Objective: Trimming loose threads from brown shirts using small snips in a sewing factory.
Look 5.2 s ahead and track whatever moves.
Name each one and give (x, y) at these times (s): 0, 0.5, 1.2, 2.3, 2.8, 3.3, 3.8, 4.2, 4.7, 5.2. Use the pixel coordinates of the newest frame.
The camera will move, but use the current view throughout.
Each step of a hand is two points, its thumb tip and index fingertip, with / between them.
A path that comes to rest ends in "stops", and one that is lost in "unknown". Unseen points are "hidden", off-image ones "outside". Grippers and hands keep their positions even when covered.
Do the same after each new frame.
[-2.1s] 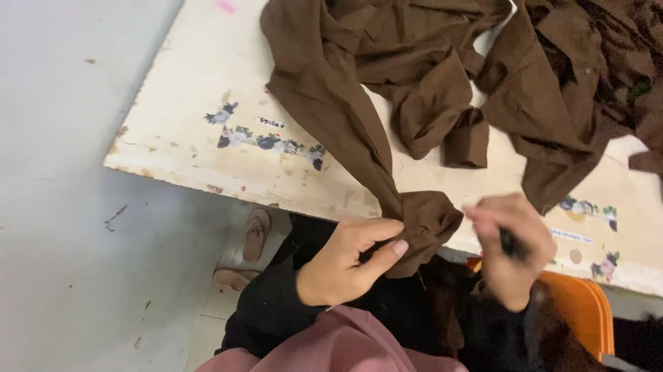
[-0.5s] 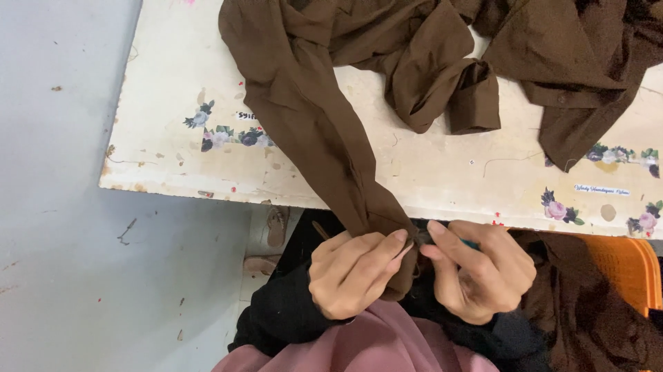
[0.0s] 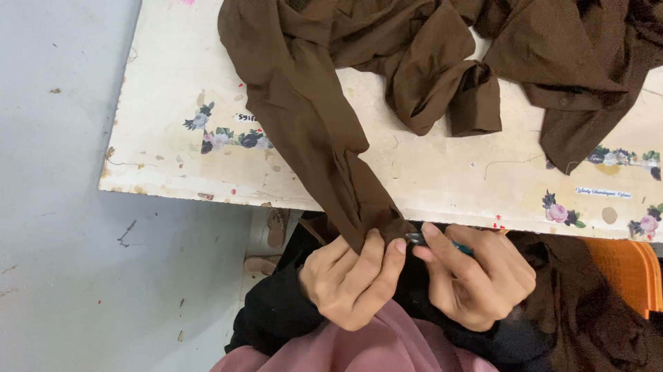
brown button-up shirt: (331, 70) (332, 69) (334, 64) (334, 64) (334, 61) (347, 45) (353, 28) (353, 16) (353, 26) (348, 36)
small teal and black thread snips: (440, 243) (436, 244) (440, 241) (430, 240) (421, 198) (466, 197) (456, 191) (411, 269) (401, 242) (440, 283)
left hand: (397, 255)/(398, 244) (398, 253)/(395, 256) (393, 248)/(383, 244) (394, 245)/(389, 241) (371, 244)/(388, 247) (347, 205)/(347, 225) (340, 202)/(344, 156) (361, 201)/(375, 187) (353, 183)/(346, 189) (343, 208)/(363, 216)
right hand: (423, 245)/(427, 228) (425, 252)/(425, 228) (419, 257)/(428, 233) (412, 246)/(416, 227) (402, 202)/(384, 186) (437, 197)/(433, 192) (429, 176)/(432, 166) (395, 240)/(383, 238) (385, 227)/(385, 225) (400, 272)/(394, 275)

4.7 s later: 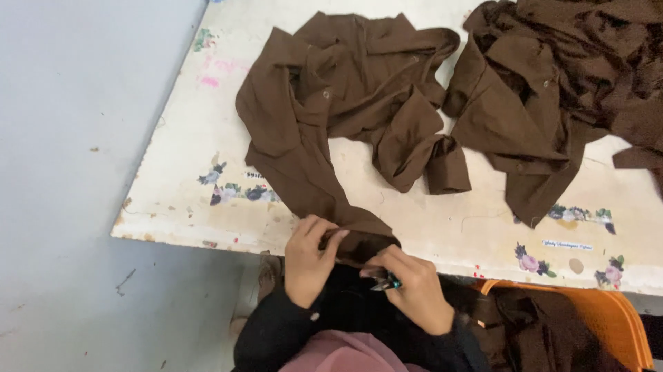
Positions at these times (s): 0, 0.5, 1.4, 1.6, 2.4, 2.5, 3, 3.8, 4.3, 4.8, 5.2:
brown button-up shirt: (344, 109) (339, 116) (340, 111) (342, 110) (345, 106) (345, 109) (334, 108) (342, 123) (352, 133) (351, 150) (351, 164)
small teal and black thread snips: (386, 284) (421, 318) (405, 283) (409, 272) (392, 268) (391, 270) (395, 204) (404, 178) (459, 164) (465, 196) (445, 255)
left hand: (344, 230)/(338, 236) (335, 252)/(352, 259) (369, 256)/(364, 271) (386, 272)/(377, 264) (362, 255)/(356, 257) (346, 254)/(355, 256) (291, 188)/(272, 160) (358, 149)/(344, 138) (306, 199)/(302, 190) (374, 208)/(340, 192) (367, 282)/(374, 268)
right hand: (372, 270)/(371, 268) (385, 309)/(380, 312) (380, 263)/(376, 256) (392, 258)/(382, 248) (384, 258)/(370, 256) (376, 262)/(366, 263) (375, 198)/(376, 172) (404, 176)/(392, 165) (456, 169)/(444, 144) (463, 184)/(456, 162) (420, 234)/(429, 211)

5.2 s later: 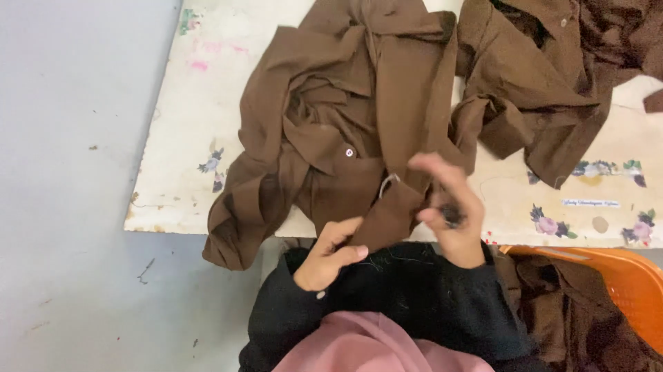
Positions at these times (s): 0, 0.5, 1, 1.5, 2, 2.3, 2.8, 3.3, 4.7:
small teal and black thread snips: (451, 215) (456, 233) (473, 225) (471, 224) (442, 226) (435, 229) (481, 231) (427, 235) (439, 224)
left hand: (372, 250)/(379, 235) (377, 234)/(382, 232) (379, 235)/(381, 233) (384, 235)/(386, 236) (378, 234)/(381, 235) (379, 233)/(380, 236) (373, 231)/(374, 232) (377, 234)/(382, 235) (377, 235)/(377, 236)
right hand: (423, 195)/(432, 170) (411, 220)/(408, 206) (425, 203)/(419, 213) (425, 194)/(422, 213) (401, 219)/(392, 215) (393, 218)/(392, 219) (432, 213)/(427, 237) (394, 215)/(391, 222) (429, 193)/(419, 194)

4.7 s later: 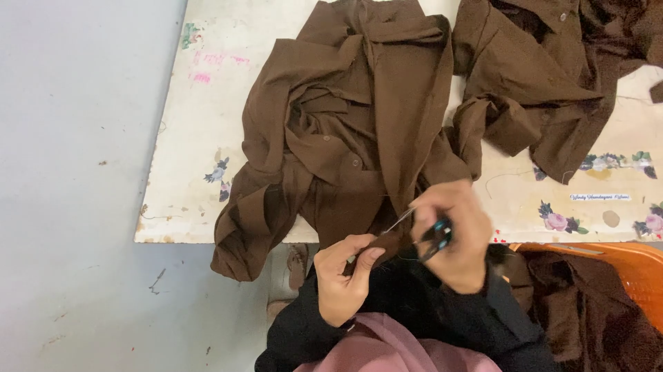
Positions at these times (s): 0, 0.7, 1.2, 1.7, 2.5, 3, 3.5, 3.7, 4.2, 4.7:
brown button-up shirt: (349, 137) (344, 138) (342, 140) (344, 142) (345, 142) (342, 141) (342, 142) (340, 142) (329, 137) (328, 72)
small teal and black thread snips: (437, 236) (446, 239) (456, 270) (406, 239) (447, 289) (404, 239) (435, 225) (454, 217) (458, 195) (444, 37)
left hand: (378, 247)/(378, 248) (336, 234)/(345, 237) (329, 242)/(336, 241) (330, 244)/(335, 231) (334, 240)/(337, 218) (331, 239)/(332, 218) (374, 244)/(367, 238) (371, 241)/(373, 242) (395, 181)/(394, 172) (403, 48)/(401, 64)
right hand: (426, 206)/(417, 206) (402, 230)/(404, 208) (418, 281)/(416, 267) (384, 249)/(391, 229) (420, 281)/(412, 276) (382, 244)/(387, 233) (395, 217)/(399, 219) (422, 199)/(421, 217) (408, 166)/(399, 151) (422, 40)/(425, 25)

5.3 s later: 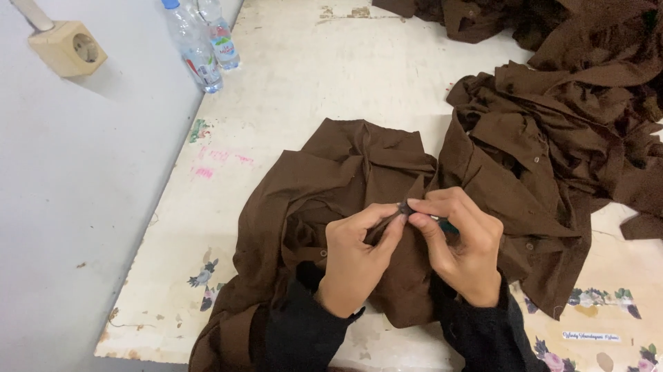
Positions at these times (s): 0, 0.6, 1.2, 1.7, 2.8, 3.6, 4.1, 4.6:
small teal and black thread snips: (430, 217) (434, 248) (518, 190) (455, 196) (441, 233) (436, 210) (429, 209) (441, 249)
left hand: (402, 218)/(406, 212) (338, 172)/(344, 171) (389, 254)/(357, 248) (397, 197)/(378, 211) (365, 176)/(384, 172) (341, 176)/(361, 173) (348, 176)/(365, 171) (353, 172)/(370, 169)
right hand: (415, 211)/(415, 205) (392, 236)/(386, 248) (511, 157)/(501, 181) (429, 194)/(414, 168) (406, 204)/(400, 210) (416, 213)/(422, 194) (413, 203)/(411, 199) (402, 229)/(399, 243)

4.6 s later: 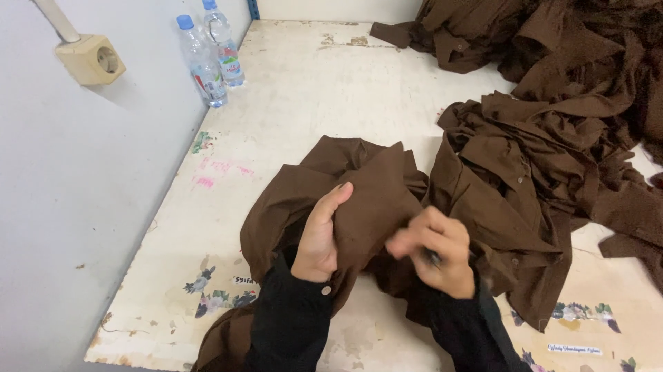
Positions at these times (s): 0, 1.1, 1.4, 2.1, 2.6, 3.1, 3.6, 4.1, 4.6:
brown button-up shirt: (344, 229) (330, 228) (330, 227) (333, 228) (333, 228) (344, 232) (350, 230) (351, 225) (366, 227)
small teal and black thread snips: (433, 256) (381, 236) (370, 240) (370, 239) (416, 317) (455, 219) (467, 215) (458, 216) (506, 205)
left hand: (353, 183)/(369, 182) (343, 179)/(356, 180) (333, 176)/(351, 178) (328, 185)/(351, 179) (333, 177)/(349, 178) (397, 241)/(380, 221) (358, 186)/(378, 187) (390, 200)/(405, 198) (372, 212)/(372, 220)
right hand: (397, 237)/(394, 250) (374, 235)/(370, 226) (363, 242)/(361, 230) (365, 235)/(363, 234) (387, 336)/(392, 330) (417, 213)/(422, 207) (423, 204)/(431, 183) (443, 213)/(423, 172) (481, 186)/(479, 193)

